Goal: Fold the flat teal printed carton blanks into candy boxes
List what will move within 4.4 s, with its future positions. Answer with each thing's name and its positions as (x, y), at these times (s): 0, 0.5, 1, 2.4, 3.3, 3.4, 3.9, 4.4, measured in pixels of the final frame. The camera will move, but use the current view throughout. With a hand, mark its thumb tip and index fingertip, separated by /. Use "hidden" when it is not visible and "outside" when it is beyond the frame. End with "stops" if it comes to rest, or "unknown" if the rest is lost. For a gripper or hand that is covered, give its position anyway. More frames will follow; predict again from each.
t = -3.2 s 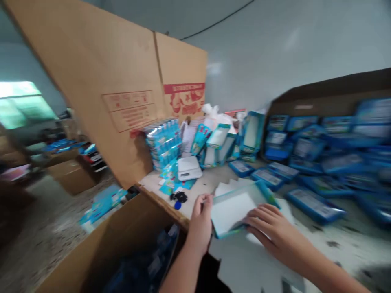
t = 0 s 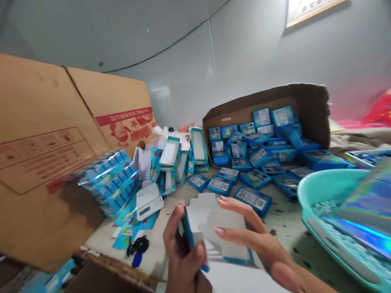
teal printed candy carton: (214, 240) (167, 254) (197, 265) (189, 236) (184, 241) (183, 239) (183, 242) (179, 233)

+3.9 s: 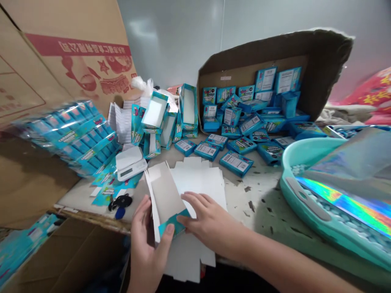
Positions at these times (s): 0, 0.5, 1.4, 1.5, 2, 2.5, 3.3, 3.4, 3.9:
teal printed candy carton: (166, 198) (163, 190) (192, 189) (188, 188) (178, 186) (174, 199) (194, 202) stops
left hand: (166, 219)/(148, 200) (164, 219)/(169, 208) (177, 202)/(184, 214) (171, 203)/(183, 211) (156, 203)/(167, 199) (117, 222)/(120, 206) (176, 225)/(185, 219) (174, 224)/(183, 221) (207, 235)/(192, 225)
right hand: (186, 225)/(180, 219) (193, 224)/(182, 231) (187, 241)/(188, 248) (182, 244)/(188, 250) (185, 238)/(185, 237) (193, 219)/(184, 216) (186, 222)/(194, 217) (185, 218)/(187, 210) (197, 224)/(201, 220)

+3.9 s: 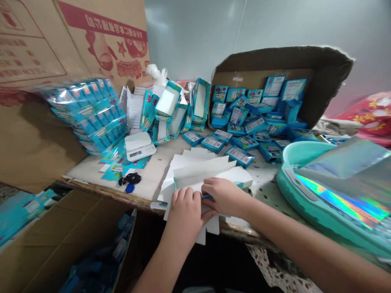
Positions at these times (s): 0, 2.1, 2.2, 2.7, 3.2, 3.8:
teal printed candy carton: (205, 181) (198, 155) (207, 170) (189, 184) (193, 182) (197, 186)
left hand: (214, 208)/(199, 200) (184, 194)/(174, 180) (183, 202)/(158, 185) (182, 196)/(189, 190) (195, 196)/(187, 195) (200, 202)/(189, 198)
right hand: (204, 200)/(207, 198) (210, 200)/(216, 169) (224, 190)/(225, 166) (208, 186)/(205, 185) (204, 197)/(208, 188) (205, 198)/(214, 196)

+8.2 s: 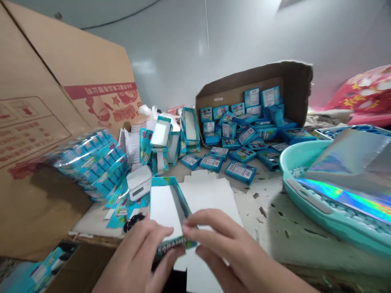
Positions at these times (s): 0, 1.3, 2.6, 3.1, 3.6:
teal printed candy carton: (167, 212) (198, 203) (189, 208) (163, 117) (173, 132)
left hand: (171, 250)/(178, 239) (196, 252)/(191, 223) (204, 238)/(200, 232) (170, 126)/(164, 131) (192, 170)/(189, 160)
right hand: (203, 246)/(184, 236) (211, 255)/(209, 259) (238, 214)/(232, 214) unknown

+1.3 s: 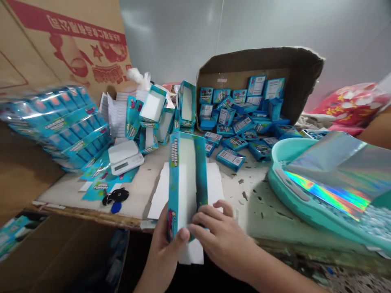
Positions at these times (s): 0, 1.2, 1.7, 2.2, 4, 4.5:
teal printed candy carton: (187, 183) (175, 187) (159, 83) (167, 106) stops
left hand: (182, 228)/(178, 202) (188, 216)/(184, 210) (166, 94)/(158, 101) (185, 149)/(182, 140) unknown
right hand: (196, 231)/(193, 234) (224, 196)/(219, 196) unknown

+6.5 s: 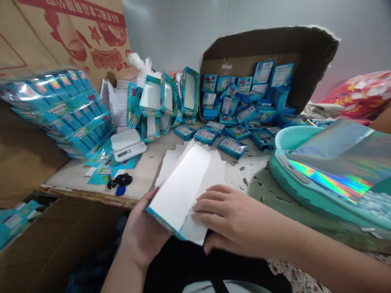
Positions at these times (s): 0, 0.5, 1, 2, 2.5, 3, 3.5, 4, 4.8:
teal printed candy carton: (181, 189) (196, 178) (197, 179) (196, 179) (172, 136) (161, 179) (182, 184) (185, 185) (184, 187)
left hand: (160, 185)/(175, 186) (189, 208)/(190, 215) (186, 204)/(189, 210) (193, 199)/(191, 206) (162, 178)/(187, 172) (170, 221)/(169, 195) (161, 207)/(175, 206) (189, 199)/(183, 199) (185, 206)/(170, 208)
right hand: (197, 246)/(196, 228) (202, 201)/(197, 206) (204, 211)/(203, 196) (206, 199)/(212, 195) (198, 201)/(202, 140) (196, 184)/(189, 164) (202, 203)/(205, 196) (206, 199)/(208, 196) (206, 199)/(207, 198)

